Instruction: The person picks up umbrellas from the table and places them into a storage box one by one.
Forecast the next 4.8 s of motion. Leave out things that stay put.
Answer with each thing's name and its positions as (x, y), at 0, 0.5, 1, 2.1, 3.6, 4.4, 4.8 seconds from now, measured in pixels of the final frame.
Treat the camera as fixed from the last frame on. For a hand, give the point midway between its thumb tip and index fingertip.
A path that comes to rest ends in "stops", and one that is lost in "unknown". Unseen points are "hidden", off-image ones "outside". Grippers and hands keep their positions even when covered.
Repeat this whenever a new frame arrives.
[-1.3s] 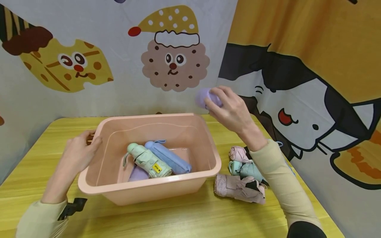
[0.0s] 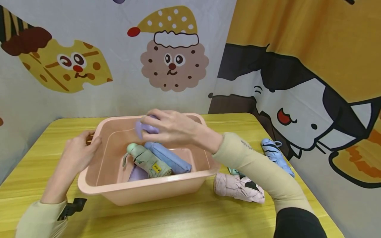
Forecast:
purple folded umbrella: (148, 128) (146, 137) (153, 144) (162, 151) (175, 160) stops
right hand: (148, 131) (144, 143) (157, 158) (168, 167) (225, 142) (236, 154) (236, 153)

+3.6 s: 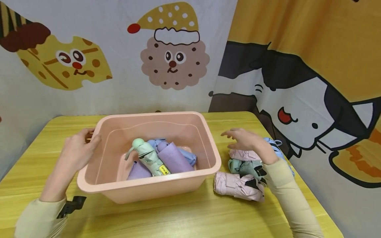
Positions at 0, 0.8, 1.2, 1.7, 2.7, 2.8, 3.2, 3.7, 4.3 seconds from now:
pink folded umbrella: (243, 155) (242, 153) (242, 152) (239, 147) (235, 140) (235, 139) (234, 138) (233, 134) (229, 128)
right hand: (225, 141) (236, 153) (236, 152) (230, 143) (229, 136) (229, 135) (229, 134) (229, 131) (230, 127)

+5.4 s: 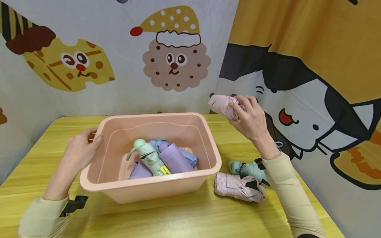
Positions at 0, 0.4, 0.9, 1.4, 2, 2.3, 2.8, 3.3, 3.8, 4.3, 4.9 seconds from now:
pink folded umbrella: (226, 106) (218, 100) (199, 96) (172, 103) (148, 123) (136, 132) (132, 143) (141, 151) (149, 153) (148, 155) (145, 158)
right hand: (231, 109) (224, 103) (205, 98) (178, 107) (152, 125) (143, 134) (135, 145) (143, 150) (154, 141) (149, 143) (145, 149)

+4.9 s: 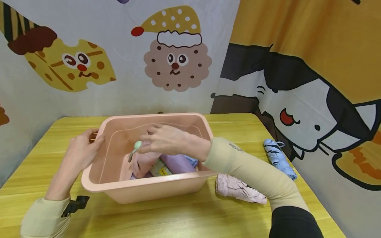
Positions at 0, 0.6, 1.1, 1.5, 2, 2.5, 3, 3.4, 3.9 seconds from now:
blue folded umbrella with black markings: (279, 159) (279, 159) (279, 159) (279, 159) (279, 159) (275, 156) (275, 156) (272, 155) (262, 149)
right hand: (146, 149) (154, 136) (201, 119) (248, 121) (276, 149) (279, 156) (280, 157) (276, 156) (266, 150)

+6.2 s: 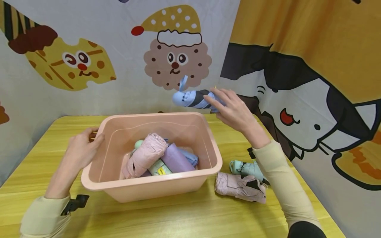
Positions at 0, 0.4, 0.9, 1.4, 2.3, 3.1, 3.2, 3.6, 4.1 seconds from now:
blue folded umbrella with black markings: (199, 99) (180, 102) (151, 117) (132, 135) (124, 154) (128, 156) (128, 156) (121, 156) (121, 156)
right hand: (212, 102) (189, 104) (163, 114) (142, 132) (132, 151) (136, 151) (138, 152) (150, 139) (170, 131)

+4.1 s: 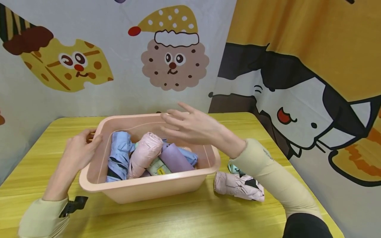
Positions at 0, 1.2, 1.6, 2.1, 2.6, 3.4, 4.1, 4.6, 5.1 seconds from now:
teal folded umbrella: (236, 170) (236, 170) (236, 170) (252, 167) (251, 168) (248, 157) (242, 139) (239, 125) (232, 113)
right hand: (168, 131) (245, 153) (250, 168) (251, 171) (250, 172) (247, 159) (241, 143) (239, 129) (229, 115)

